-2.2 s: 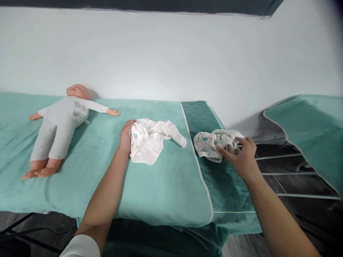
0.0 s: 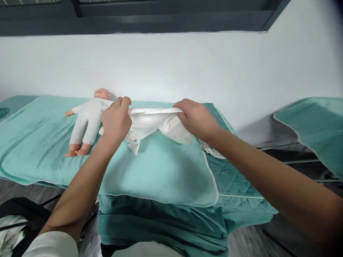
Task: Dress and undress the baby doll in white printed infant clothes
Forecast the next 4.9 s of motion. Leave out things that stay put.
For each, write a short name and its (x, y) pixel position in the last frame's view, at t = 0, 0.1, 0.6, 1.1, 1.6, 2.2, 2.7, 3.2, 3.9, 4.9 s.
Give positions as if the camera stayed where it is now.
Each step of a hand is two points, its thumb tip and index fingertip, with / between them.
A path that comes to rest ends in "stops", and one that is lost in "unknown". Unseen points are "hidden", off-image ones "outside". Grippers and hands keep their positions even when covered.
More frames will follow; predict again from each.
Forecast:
white printed baby shirt: (154, 121) (157, 122) (158, 140) (154, 144) (158, 132) stops
left hand: (127, 113)/(131, 108) (125, 115)/(128, 110) (130, 121)/(128, 119) (146, 128)/(146, 123) (150, 122)/(148, 113) (149, 119)/(145, 113) (149, 119)/(144, 115) (148, 128)/(144, 122) (123, 134)/(121, 129) (124, 123)/(127, 125)
right hand: (182, 113)/(172, 111) (190, 112)/(179, 109) (179, 118)/(178, 116) (158, 130)/(163, 125) (167, 122)/(164, 115) (153, 122)/(157, 118) (154, 121)/(160, 116) (155, 128)/(158, 122) (151, 144)/(152, 136) (137, 130)/(138, 123)

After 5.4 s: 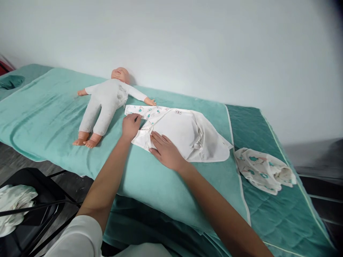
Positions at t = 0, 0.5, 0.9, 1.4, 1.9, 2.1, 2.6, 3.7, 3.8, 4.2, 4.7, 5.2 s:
left hand: (140, 116)/(142, 118) (146, 127)/(145, 129) (146, 140)/(150, 134) (144, 133)/(144, 135) (135, 128)/(133, 129) (130, 130)/(130, 128) (127, 133)/(127, 128) (149, 138)/(150, 139) (150, 138)/(149, 141) (145, 134)/(145, 133) (140, 134)/(138, 127) (138, 134)/(138, 128)
right hand: (151, 149)/(148, 139) (160, 115)/(167, 108) (159, 115)/(162, 107) (166, 112)/(167, 110) (165, 111)/(166, 105) (158, 115)/(158, 107) (161, 116)/(159, 113) (153, 122)/(153, 114) unknown

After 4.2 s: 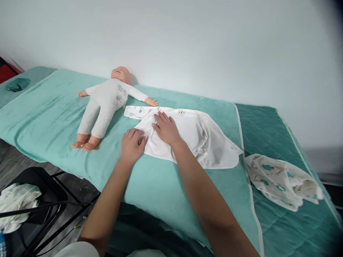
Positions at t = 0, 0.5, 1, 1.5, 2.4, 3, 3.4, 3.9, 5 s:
left hand: (144, 137)/(144, 135) (139, 137)/(137, 129) (137, 136)/(137, 130) (137, 136)/(138, 130) (139, 135)/(140, 130) stops
right hand: (154, 124)/(154, 115) (159, 123)/(163, 113) (153, 128)/(162, 118) (150, 140)/(157, 127) (238, 133)/(238, 141) (257, 127)/(258, 126) (251, 131)/(257, 132) (245, 133)/(252, 135) (248, 133)/(251, 129)

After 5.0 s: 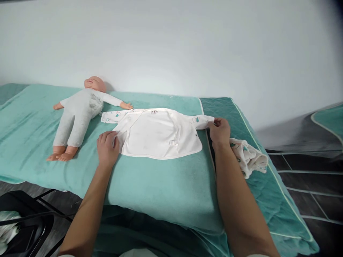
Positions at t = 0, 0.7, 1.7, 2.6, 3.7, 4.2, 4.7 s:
white printed baby shirt: (156, 133) (155, 132) (155, 133) (150, 139) stops
baby doll: (82, 109) (82, 109) (82, 109) (82, 109) (86, 111) (145, 120) (161, 126)
left hand: (117, 139)/(118, 135) (181, 134)/(176, 137) (176, 144)/(180, 140) (108, 158)/(116, 156) (75, 108)/(85, 113) (131, 117)/(135, 115) unknown
right hand: (209, 123)/(211, 119) (188, 125)/(191, 123) (172, 128)/(168, 120) (174, 160)/(174, 147) unknown

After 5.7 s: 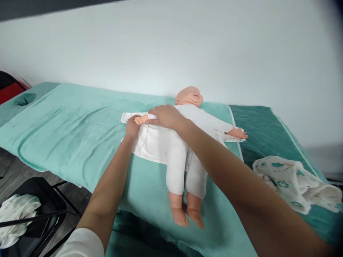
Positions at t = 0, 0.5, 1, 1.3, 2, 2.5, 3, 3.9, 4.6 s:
white printed baby shirt: (156, 141) (156, 141) (155, 141) (157, 139) (195, 143) (198, 145) (178, 133) (178, 133) (188, 147)
baby doll: (190, 136) (191, 135) (190, 135) (188, 136) (180, 131) (177, 132) (175, 132) (177, 132) (171, 129)
left hand: (143, 120)/(142, 120) (140, 116)/(139, 120) (141, 119)/(141, 119) (147, 121)/(145, 124) (166, 102)/(164, 107) (188, 114)/(184, 120) (162, 155)/(161, 147) (150, 147)/(149, 154) (218, 124)/(224, 116)
right hand: (146, 121)/(151, 118) (149, 122)/(155, 119) (152, 118)/(154, 111) (178, 114)/(179, 107) (198, 121)/(199, 114) (194, 124)/(194, 114) (194, 124)/(194, 114) (193, 124)/(194, 114) (187, 128)/(184, 120)

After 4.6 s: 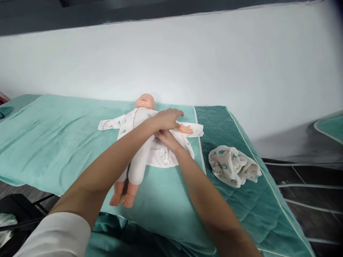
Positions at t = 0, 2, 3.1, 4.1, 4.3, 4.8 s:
white printed baby shirt: (158, 146) (164, 134) (136, 131) (142, 134) stops
baby doll: (139, 132) (139, 133) (136, 139) stops
left hand: (176, 125)/(181, 118) (167, 122)/(169, 116) (121, 141)/(123, 139) (117, 157)/(117, 159) (117, 158)/(117, 157) (116, 144)/(119, 142)
right hand: (152, 130)/(152, 123) (183, 114)/(178, 117) (150, 140)/(148, 133) (164, 157)/(165, 150) (165, 160)/(166, 150) (180, 142)/(181, 142)

